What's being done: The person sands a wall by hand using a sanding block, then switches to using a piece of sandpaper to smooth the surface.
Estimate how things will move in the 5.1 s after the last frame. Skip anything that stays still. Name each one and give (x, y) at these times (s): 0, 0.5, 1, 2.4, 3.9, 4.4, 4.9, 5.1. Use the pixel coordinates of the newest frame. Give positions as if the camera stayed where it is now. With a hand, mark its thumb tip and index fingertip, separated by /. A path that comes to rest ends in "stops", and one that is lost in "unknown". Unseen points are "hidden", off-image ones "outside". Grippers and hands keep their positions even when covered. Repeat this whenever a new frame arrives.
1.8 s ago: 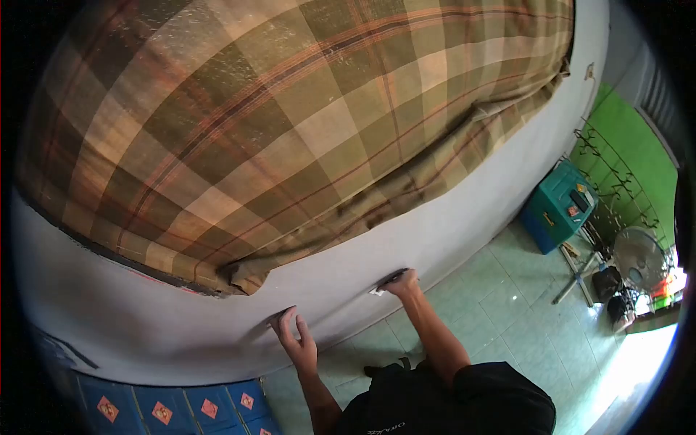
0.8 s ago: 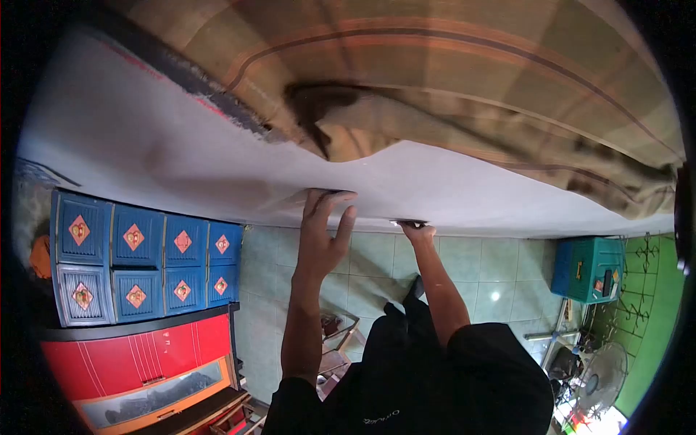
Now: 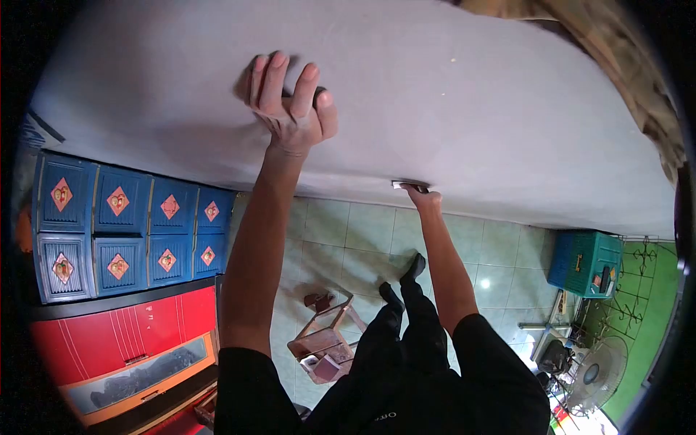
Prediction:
folded brown sandpaper: (411, 185) (405, 188) (405, 187) (441, 186) (526, 184) (536, 187) (530, 194) (545, 186)
left hand: (325, 92)/(320, 62) (329, 102)/(317, 63) (316, 94)/(327, 65) (323, 94)/(317, 54) (484, 128)/(407, 88) (491, 129)/(421, 90) (485, 119)/(437, 102) (486, 116)/(444, 101)
right hand: (434, 181)/(424, 167) (426, 185)/(415, 174) (421, 186)/(413, 173) (464, 184)/(457, 170) (548, 184)/(542, 167) (558, 183)/(552, 163) (552, 184)/(549, 164) (564, 188)/(561, 167)

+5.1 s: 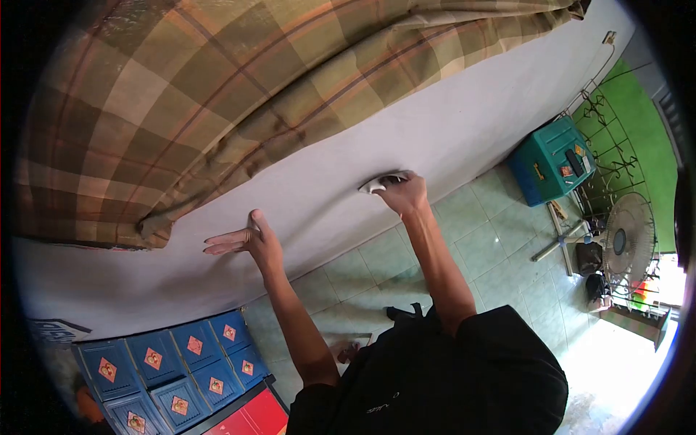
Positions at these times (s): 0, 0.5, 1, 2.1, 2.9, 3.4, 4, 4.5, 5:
folded brown sandpaper: (384, 181) (389, 181) (388, 181) (424, 174) (456, 156) (459, 162) (474, 150) stops
left hand: (259, 210)/(255, 204) (257, 213)/(252, 209) (252, 214)/(251, 211) (251, 216)/(220, 229) (301, 182)/(250, 216) (279, 200)/(280, 189) (290, 192)/(250, 220) (293, 190)/(257, 208) (292, 189)/(255, 215)
right hand: (403, 165)/(388, 152) (405, 164)/(391, 152) (403, 160)/(385, 151) (441, 152)/(428, 142) (468, 137)/(458, 128) (470, 152)/(460, 146) (481, 143)/(470, 141) (480, 139)/(476, 137) (476, 139)/(470, 139)

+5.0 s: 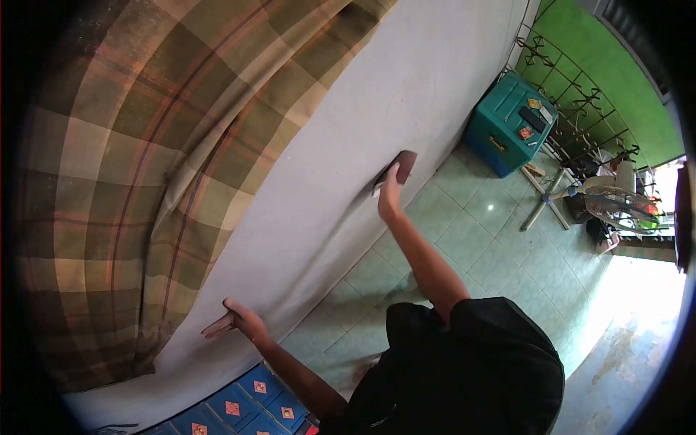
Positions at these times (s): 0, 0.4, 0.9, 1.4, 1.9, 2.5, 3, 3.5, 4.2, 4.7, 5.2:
folded brown sandpaper: (398, 167) (401, 158) (416, 146) (425, 139) (423, 140) (410, 145) (407, 157) (408, 232) (353, 206) (351, 188) (357, 153)
left hand: (224, 297)/(211, 319) (244, 314)/(219, 326) (301, 271)/(289, 259) (337, 197)/(324, 190) (328, 194)/(319, 195) (363, 188)/(357, 185) (381, 180)/(391, 179) (395, 236)/(397, 223) (387, 197)/(355, 195) (377, 178)/(354, 179) (378, 149)/(358, 141)
right hand: (395, 161)/(394, 159) (403, 149)/(403, 147) (416, 132)/(406, 131) (435, 120)/(418, 118) (428, 121)/(410, 120) (422, 124)/(401, 122) (420, 142)/(407, 143) (404, 207)/(410, 212) (391, 75)/(392, 44) (387, 80)/(380, 50) (432, 24)/outside

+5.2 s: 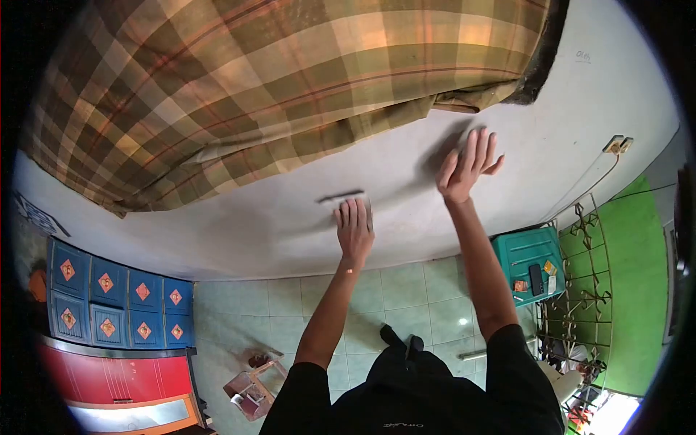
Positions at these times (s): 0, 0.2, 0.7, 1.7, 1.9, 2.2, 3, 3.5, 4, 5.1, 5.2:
folded brown sandpaper: (348, 202) (356, 191) (364, 210) (349, 230) (340, 215) (323, 225) (319, 232) (337, 226) (346, 223) (320, 217) (302, 232)
left hand: (365, 211)/(354, 195) (382, 206)/(366, 186) (388, 222)/(372, 204) (330, 226)/(339, 218) (319, 211)/(327, 201) (303, 221)/(312, 213) (301, 226)/(308, 221) (316, 221)/(324, 211) (326, 222)/(327, 213) (303, 212)/(305, 206) (288, 227)/(292, 221)
right hand: (454, 152)/(474, 129) (463, 146)/(478, 120) (461, 145)/(477, 121) (461, 142)/(479, 119) (462, 143)/(480, 120) (459, 146)/(484, 121) (429, 181)/(482, 164) (427, 193)/(460, 168) (425, 194)/(457, 170) (419, 200)/(453, 166) (418, 201)/(453, 165)

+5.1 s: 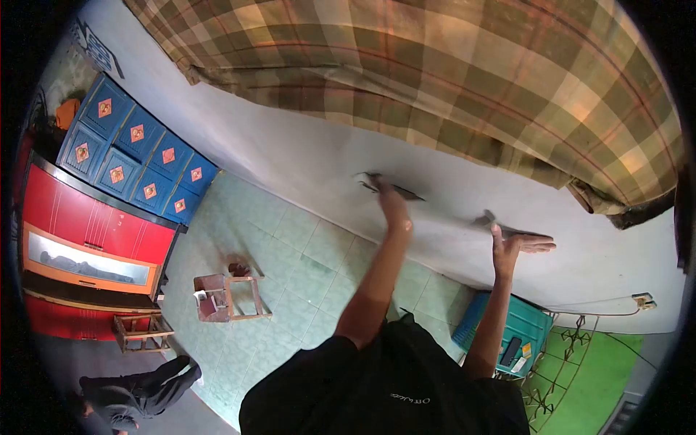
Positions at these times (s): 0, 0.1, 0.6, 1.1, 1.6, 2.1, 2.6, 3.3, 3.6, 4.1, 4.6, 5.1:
folded brown sandpaper: (390, 188) (363, 189) (366, 196) (341, 202) (335, 200) (335, 203) (329, 204) (322, 203) (324, 203) (323, 204) (317, 200) (296, 181)
left hand: (379, 175)/(381, 169) (354, 177)/(359, 174) (356, 187)/(365, 185) (334, 192)/(342, 188) (325, 192)/(333, 188) (325, 194)/(334, 189) (322, 197)/(329, 192) (319, 196)/(325, 192) (318, 196)/(324, 191) (319, 198)/(325, 193) (314, 192)/(320, 187) (287, 174)/(295, 167)
right hand: (485, 231)/(524, 219) (483, 231)/(524, 219) (465, 218)/(531, 227) (368, 180)/(407, 164) (369, 181)/(414, 167) (362, 181)/(408, 166) (349, 185)/(375, 169) (340, 182)/(380, 172) (341, 183)/(381, 174) (342, 184)/(379, 172) (345, 183)/(381, 174) (313, 153)/(341, 139)

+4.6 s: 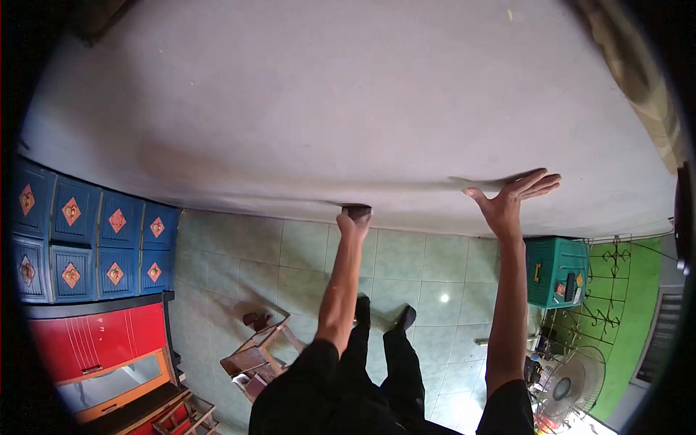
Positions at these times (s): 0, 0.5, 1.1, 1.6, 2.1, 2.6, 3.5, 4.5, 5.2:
folded brown sandpaper: (357, 212) (357, 204) (338, 170) (297, 169) (281, 168) (265, 160) (221, 92) (220, 72) (260, 144)
left hand: (347, 203)/(353, 194) (335, 197)/(344, 180) (311, 161)/(321, 151) (276, 158)/(285, 143) (253, 156)/(267, 142) (239, 149)/(257, 139) (280, 118)/(245, 85) (258, 114)/(235, 66) (289, 171)/(276, 137)
right hand: (464, 189)/(546, 171) (466, 158)/(583, 143) unknown

